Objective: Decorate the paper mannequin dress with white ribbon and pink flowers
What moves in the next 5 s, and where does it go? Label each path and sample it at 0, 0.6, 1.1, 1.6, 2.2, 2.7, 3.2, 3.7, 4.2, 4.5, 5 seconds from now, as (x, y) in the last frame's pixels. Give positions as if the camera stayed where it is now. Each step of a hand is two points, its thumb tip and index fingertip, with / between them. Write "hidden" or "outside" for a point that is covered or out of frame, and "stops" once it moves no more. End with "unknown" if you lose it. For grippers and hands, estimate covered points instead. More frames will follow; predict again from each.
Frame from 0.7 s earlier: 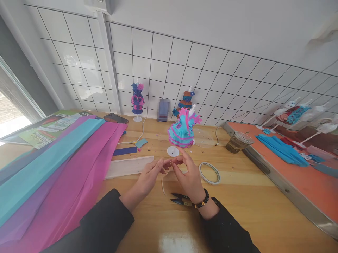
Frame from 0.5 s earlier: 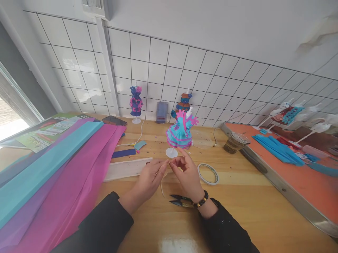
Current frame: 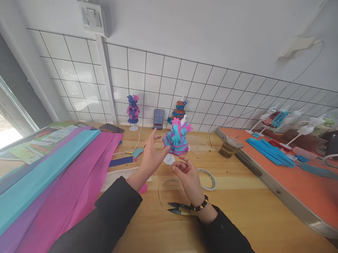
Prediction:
left hand: (168, 147)/(156, 130) (180, 139)/(165, 119) (180, 139)/(165, 119) (179, 139)/(165, 119) (179, 139)/(166, 120) (179, 138)/(167, 119) (179, 139)/(166, 119) (179, 138)/(167, 119) (179, 140)/(167, 120) (179, 141)/(168, 120) (162, 144)/(159, 122)
right hand: (173, 166)/(179, 158) (179, 161)/(188, 149) (186, 148)/(199, 134) (183, 137)/(191, 124) (184, 136)/(192, 122) (182, 135)/(193, 121) (181, 137)/(195, 120) (183, 136)/(196, 120) (188, 143)/(198, 128) (184, 166)/(184, 160) (153, 189)/(152, 192)

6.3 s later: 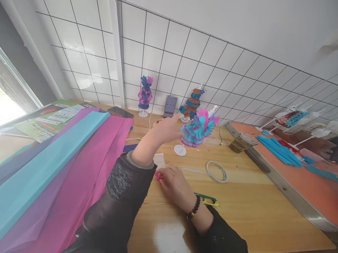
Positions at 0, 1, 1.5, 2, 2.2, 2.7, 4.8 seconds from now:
pink paper flower: (158, 175) (160, 173) (159, 173) (160, 173) hidden hidden (209, 165)
left hand: (187, 136)/(184, 116) (185, 135)/(182, 118) (185, 135)/(182, 119) (185, 135)/(182, 119) (185, 136)/(183, 120) (185, 136)/(183, 120) (209, 165)/(202, 171)
right hand: (163, 178)/(157, 176) (163, 176)/(158, 164) (165, 175)/(161, 162) (165, 174)/(160, 162) (162, 174)/(156, 163) (164, 174)/(157, 163) (217, 167)/(227, 157)

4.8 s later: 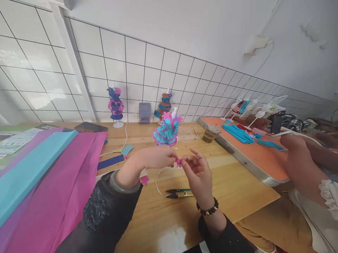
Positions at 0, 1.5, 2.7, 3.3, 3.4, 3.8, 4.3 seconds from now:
pink paper flower: (178, 162) (180, 170) (188, 152) (194, 158) stops
black thread snips: (178, 193) (178, 193) (195, 174) (195, 165) stops
left hand: (178, 161)/(174, 168) (179, 168)/(176, 174) (190, 156)/(186, 158) (193, 162)/(191, 165) stops
right hand: (184, 162)/(191, 150) (187, 166)/(187, 156) (199, 178)/(191, 173) (197, 169)/(189, 173) (198, 168)/(191, 175) (196, 166)/(193, 176) (196, 167)/(190, 173)

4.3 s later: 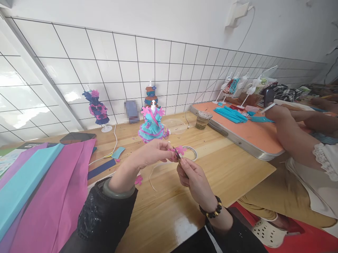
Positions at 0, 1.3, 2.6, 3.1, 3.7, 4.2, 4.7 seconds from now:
pink paper flower: (181, 150) hidden (165, 174) (164, 176) (163, 162) (167, 160) (166, 154)
black thread snips: (178, 156) (178, 155) (169, 182) (168, 184) (174, 177) stops
left hand: (177, 156)/(177, 158) (177, 157)/(176, 161) (153, 168)/(150, 170) (162, 175)/(173, 170) (165, 157)/(170, 151) (164, 156)/(172, 148) (165, 150)/(171, 135)
right hand: (182, 160)/(178, 167) (181, 158)/(180, 168) (169, 186)/(165, 178) (168, 189)/(164, 181) (173, 180)/(172, 172) (172, 160)/(172, 147) (169, 154)/(172, 144)

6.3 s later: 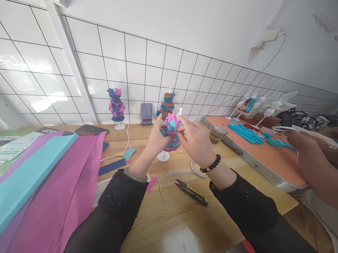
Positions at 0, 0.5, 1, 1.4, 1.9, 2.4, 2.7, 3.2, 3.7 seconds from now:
right hand: (181, 132)/(176, 116) (179, 129)/(175, 114) (179, 127)/(180, 111) (179, 129)/(183, 110) (178, 128)/(184, 109) (180, 133)/(187, 113) (191, 152)/(197, 138) (199, 164)/(197, 158) (207, 162)/(202, 157)

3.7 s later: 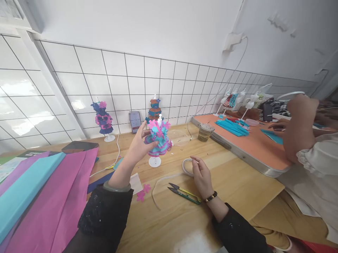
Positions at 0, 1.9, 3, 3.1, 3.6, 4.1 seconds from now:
turquoise and pink paper dress mannequin: (159, 138) (156, 142) (151, 147) stops
left hand: (158, 142)/(147, 122) (125, 126)/(124, 115) (154, 142)/(147, 124) (154, 142)/(148, 124) (151, 141)/(147, 123) (150, 142)/(148, 124)
right hand: (195, 161)/(190, 157) (162, 117)/(161, 118) (153, 123)/(149, 125) stops

